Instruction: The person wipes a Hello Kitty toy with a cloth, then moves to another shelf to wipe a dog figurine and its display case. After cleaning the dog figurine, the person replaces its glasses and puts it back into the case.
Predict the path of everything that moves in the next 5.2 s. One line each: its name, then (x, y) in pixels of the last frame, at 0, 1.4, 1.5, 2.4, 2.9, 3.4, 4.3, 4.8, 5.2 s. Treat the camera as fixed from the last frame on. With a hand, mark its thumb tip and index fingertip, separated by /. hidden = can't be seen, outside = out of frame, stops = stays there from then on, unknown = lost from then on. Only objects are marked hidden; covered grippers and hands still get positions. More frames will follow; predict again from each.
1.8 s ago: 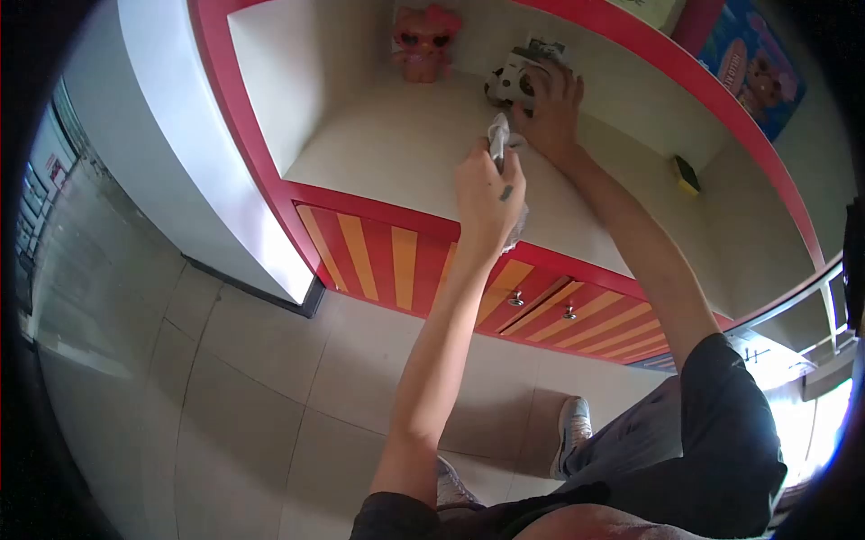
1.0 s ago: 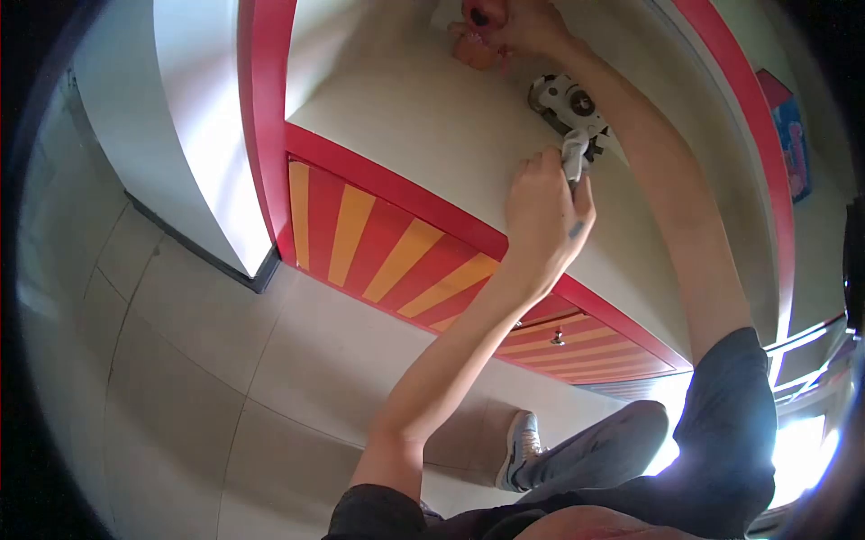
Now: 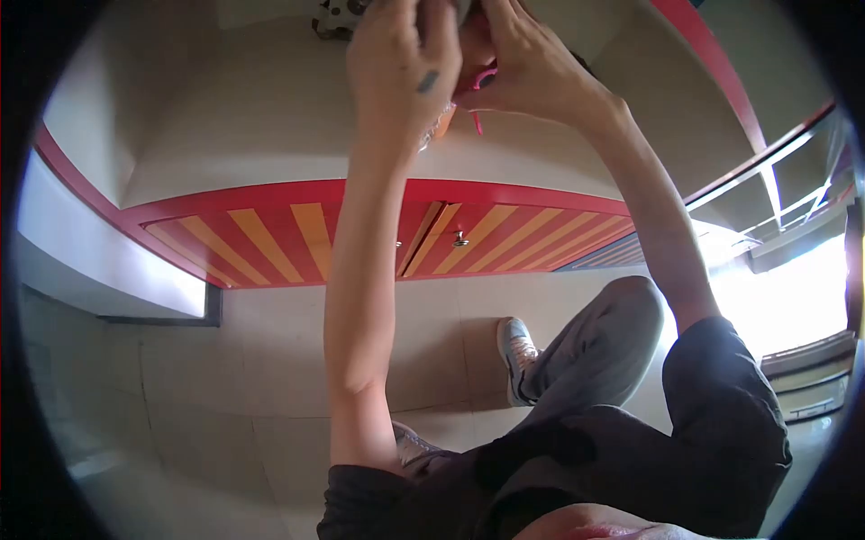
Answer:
light grey cloth: (432, 132) (326, 119) (317, 120) (395, 166) (395, 170) (416, 173) (387, 189) (384, 166) (394, 163)
tan Hello Kitty toy with pink bow: (468, 57) (429, 76) (429, 76) (429, 76) (429, 76) (429, 76) (429, 76) (439, 75) (461, 75)
pink heart-shaped toy sunglasses: (481, 80) (428, 143) (428, 143) (437, 151) (460, 134) (473, 128) hidden hidden hidden
left hand: outside (284, 93)/(293, 74) (264, 100)/(266, 78) (378, 117)/(376, 120) (378, 104)/(379, 93) (402, 97)/(402, 98) (402, 107)/(389, 96) (386, 66)/(380, 64) outside/(417, 27)
right hand: (461, 91)/outside (494, 135)/(509, 97) (484, 151)/(495, 117) (476, 143)/(475, 137) (504, 109)/(488, 113) (493, 85)/(473, 96) (499, 79)/(489, 62) (542, 43)/(493, 58) (561, 20)/(509, 47)

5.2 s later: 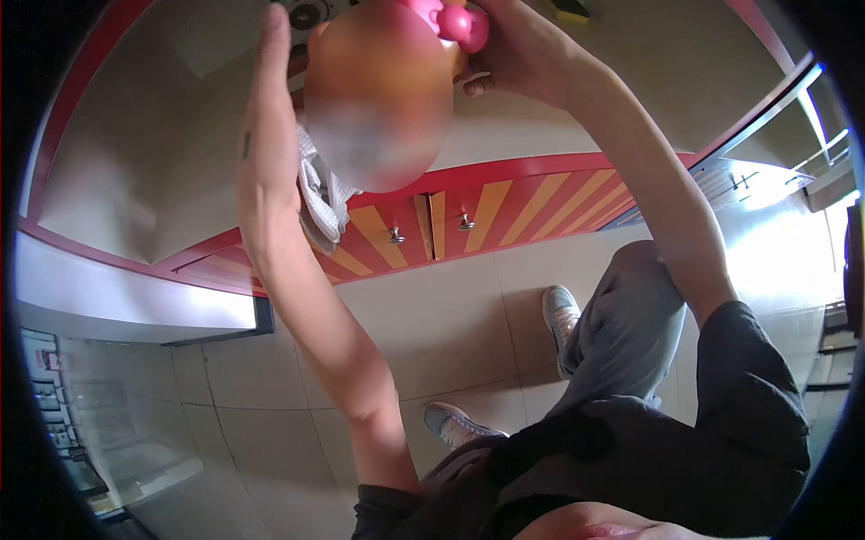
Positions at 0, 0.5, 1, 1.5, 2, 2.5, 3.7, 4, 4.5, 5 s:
light grey cloth: (322, 189) (325, 196) (333, 150) (331, 133) (322, 130) (336, 142) (331, 154) (317, 154) (324, 147) (331, 161)
tan Hello Kitty toy with pink bow: (385, 67) (381, 60) (384, 57) (381, 52) (366, 44) (353, 46) (373, 59) (372, 54) (360, 61) (367, 67)
pink heart-shaped toy sunglasses: hidden hidden (411, 97) (405, 86) (391, 71) (371, 74) (388, 106) (349, 108) (364, 90) (366, 97)
left hand: (277, 19)/(315, 45) (306, 17)/(319, 46) (309, 21)/(308, 55) (308, 8)/(301, 42) (280, 47)/(290, 44) (290, 79)/(309, 75) (287, 84)/(307, 86) (270, 70)/(295, 76) (354, 95)/(275, 62) (353, 107)/(286, 54)
right hand: outside/(419, 20) outside outside/(405, 1) outside outside outside outside outside outside/(396, 5) (420, 92)/(425, 9)

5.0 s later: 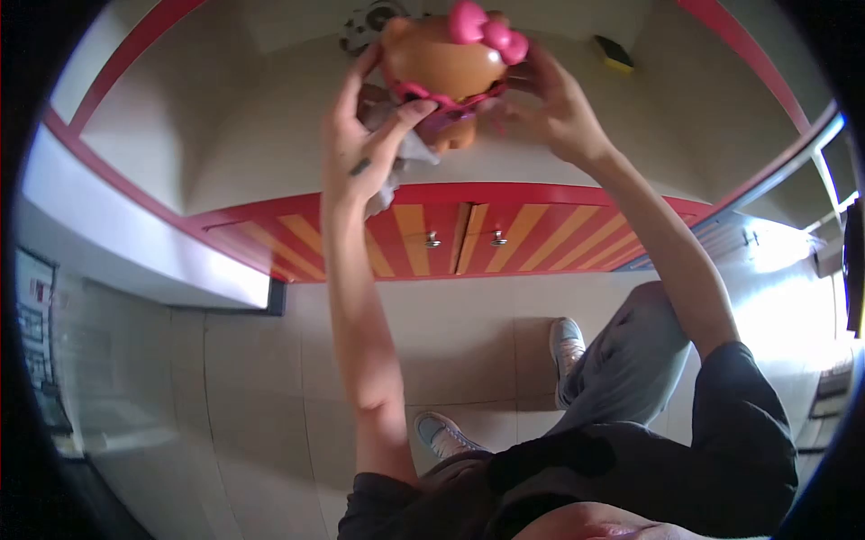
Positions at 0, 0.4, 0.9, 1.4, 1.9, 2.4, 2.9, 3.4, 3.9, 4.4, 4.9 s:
light grey cloth: (406, 151) (415, 144) (417, 141) (405, 133) (402, 136) (403, 140) (398, 146) (393, 141) (423, 187) (403, 119) (411, 119)
tan Hello Kitty toy with pink bow: (446, 78) (447, 76) (450, 72) (447, 72) (445, 78) (444, 77) (445, 79) (446, 79) (455, 80) (485, 28) outside
pink heart-shaped toy sunglasses: (449, 103) (451, 81) (456, 75) (456, 75) (451, 82) (447, 90) (447, 90) (452, 87) (453, 87) (484, 23) outside
left hand: (438, 108)/(381, 48) (432, 79)/(387, 46) (434, 85)/(374, 41) (432, 84)/(386, 39) (424, 88)/(381, 45) (424, 96)/(386, 59) (420, 105)/(382, 61) (367, 126)/(358, 85) (384, 115)/(374, 93) (395, 116)/(379, 101) (407, 124)/(395, 108)
right hand: (493, 109)/(504, 39) (488, 79)/(494, 43) (488, 81)/(509, 21) (487, 81)/(497, 32) (483, 91)/(494, 37) (479, 99)/(490, 45) (471, 134)/(491, 68) (463, 140)/(484, 112) (473, 126)/(484, 107) (493, 61)/(504, 46) (500, 49)/(522, 50)

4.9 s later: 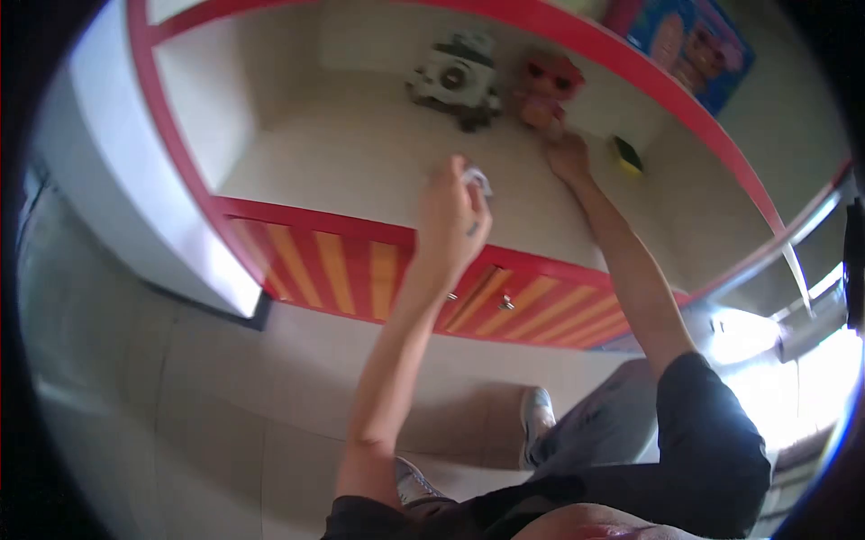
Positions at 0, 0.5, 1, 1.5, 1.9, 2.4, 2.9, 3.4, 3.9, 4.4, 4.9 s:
light grey cloth: (477, 181) (477, 192) (456, 539) outside hidden hidden hidden hidden hidden hidden hidden
left hand: (472, 184)/(466, 167) (473, 221)/(466, 191) (403, 529)/(433, 510) unknown
right hand: (542, 136)/(557, 140) (547, 167)/(556, 149) (625, 477)/(620, 464) unknown

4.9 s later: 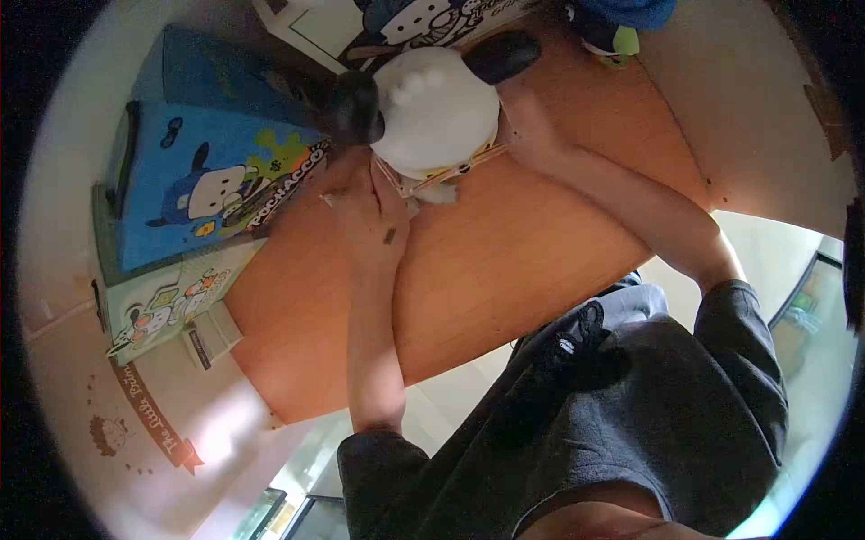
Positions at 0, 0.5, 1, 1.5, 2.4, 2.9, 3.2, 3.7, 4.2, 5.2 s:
light grey cloth: (422, 194) (422, 198) (400, 201) (405, 196) (418, 198) (413, 197) (422, 197) (414, 195) (359, 183) (364, 178)
left hand: (385, 172)/(376, 159) (400, 177)/(392, 171) (367, 170)/(373, 153) (384, 176)/(377, 154) (404, 190)/(384, 153) (383, 170)/(371, 142) (401, 178)/(381, 148) (384, 172)/(377, 148) (332, 177)/(311, 156) (377, 164)/(361, 152)

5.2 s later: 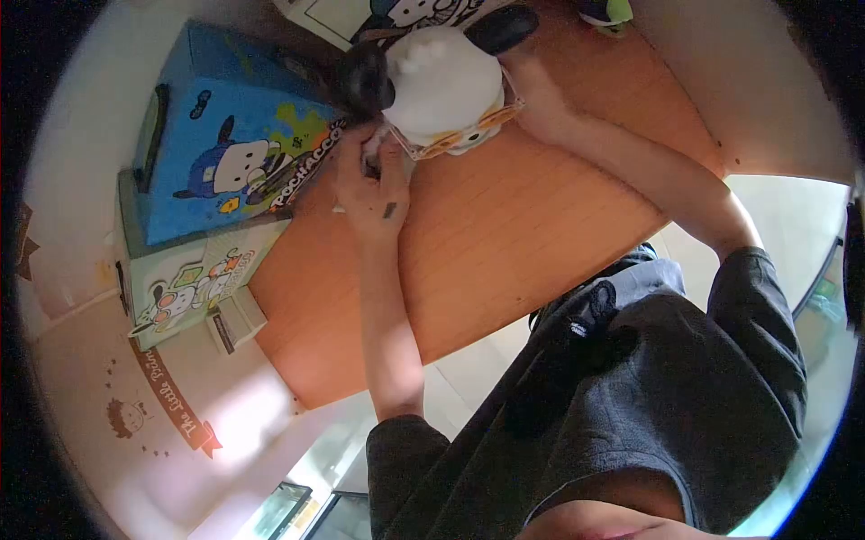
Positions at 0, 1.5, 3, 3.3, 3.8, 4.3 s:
light grey cloth: (381, 151) (551, 273) (589, 228) (709, 183) (693, 180) (670, 125)
white dog figurine with black ears and orange glasses: (443, 89) (437, 123) (510, 197) (510, 197) (510, 197) hidden
left hand: (392, 137)/(377, 127) (416, 129)/(377, 71) (519, 120)/(491, 63) (652, 208)/(628, 182) (672, 146)/(640, 129) (645, 120)/(611, 65)
right hand: (475, 72)/(456, 54) (461, 90)/(447, 86) (696, 143)/(659, 110) (769, 129)/(711, 45) (734, 129)/(656, 18) (717, 37)/outside

